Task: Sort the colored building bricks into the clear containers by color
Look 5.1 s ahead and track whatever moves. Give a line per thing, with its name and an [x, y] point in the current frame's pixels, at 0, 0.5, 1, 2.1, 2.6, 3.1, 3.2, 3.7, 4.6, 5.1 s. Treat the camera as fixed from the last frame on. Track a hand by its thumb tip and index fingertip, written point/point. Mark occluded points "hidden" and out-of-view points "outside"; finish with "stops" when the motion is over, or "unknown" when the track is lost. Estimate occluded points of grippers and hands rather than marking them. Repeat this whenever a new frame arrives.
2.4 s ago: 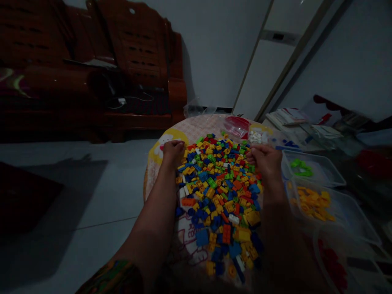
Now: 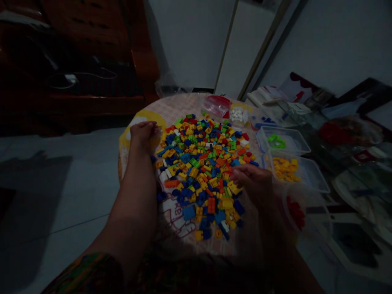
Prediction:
white rectangular brick: [225, 225] [225, 225] [226, 226] [238, 114] hidden hidden hidden hidden hidden hidden
left hand: [154, 126]/[154, 124] [154, 127]/[156, 124] [154, 128]/[157, 125] [154, 126]/[155, 124] [156, 126]/[157, 124] [156, 126]/[157, 125] [156, 127]/[157, 125] [171, 129]/[170, 126] [176, 128]/[175, 125] [191, 120]/[191, 115]
right hand: [234, 171]/[232, 173] [230, 229]/[231, 238] [230, 226]/[231, 233] [239, 103]/[243, 103] [211, 194]/[207, 184] [231, 252]/[227, 251] [234, 245]/[225, 238] [216, 154]/[215, 144] [226, 153]/[221, 150] [251, 216]/[251, 228]

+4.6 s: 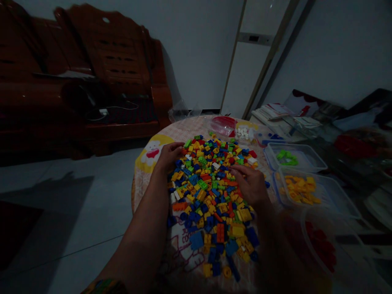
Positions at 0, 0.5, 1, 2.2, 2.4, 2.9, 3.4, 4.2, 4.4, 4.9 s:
small yellow brick: hidden hidden hidden hidden hidden [242, 194] [287, 185] hidden hidden hidden
left hand: [187, 149]/[186, 147] [200, 144]/[199, 138] [240, 198]/[242, 196] [259, 178]/[259, 174] [234, 184]/[236, 184] [243, 198]/[241, 198] [285, 188]/[288, 183] [229, 193]/[235, 192] [230, 192]/[234, 191] [243, 194]/[242, 190]
right hand: [234, 173]/[229, 170] [268, 246]/[270, 262] [268, 262]/[270, 282] [267, 260]/[265, 271] [267, 260]/[266, 272] stops

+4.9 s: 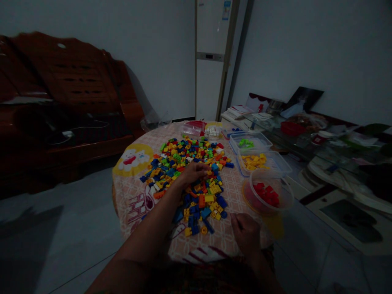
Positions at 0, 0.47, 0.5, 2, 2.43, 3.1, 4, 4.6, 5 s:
left hand: [209, 174]/[210, 173] [210, 182]/[210, 181] [209, 185]/[210, 183] [218, 198]/[222, 195] [204, 174]/[204, 177] [197, 177]/[200, 173] [192, 158]/[191, 160] [201, 156]/[197, 161] [236, 156]/[239, 151]

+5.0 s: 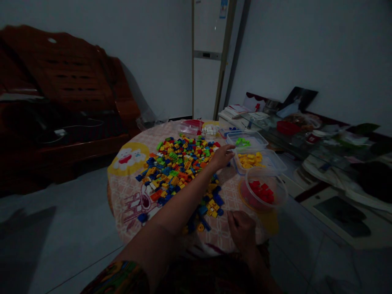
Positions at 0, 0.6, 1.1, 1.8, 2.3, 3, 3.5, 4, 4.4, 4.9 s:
left hand: [233, 154]/[236, 149] [210, 184]/[211, 183] [208, 182]/[208, 184] [138, 159]/[136, 159] [143, 154]/[143, 154] [143, 195]/[142, 194] [162, 187]/[162, 181] [153, 170]/[153, 169] [184, 168]/[183, 170] [215, 168]/[212, 172]

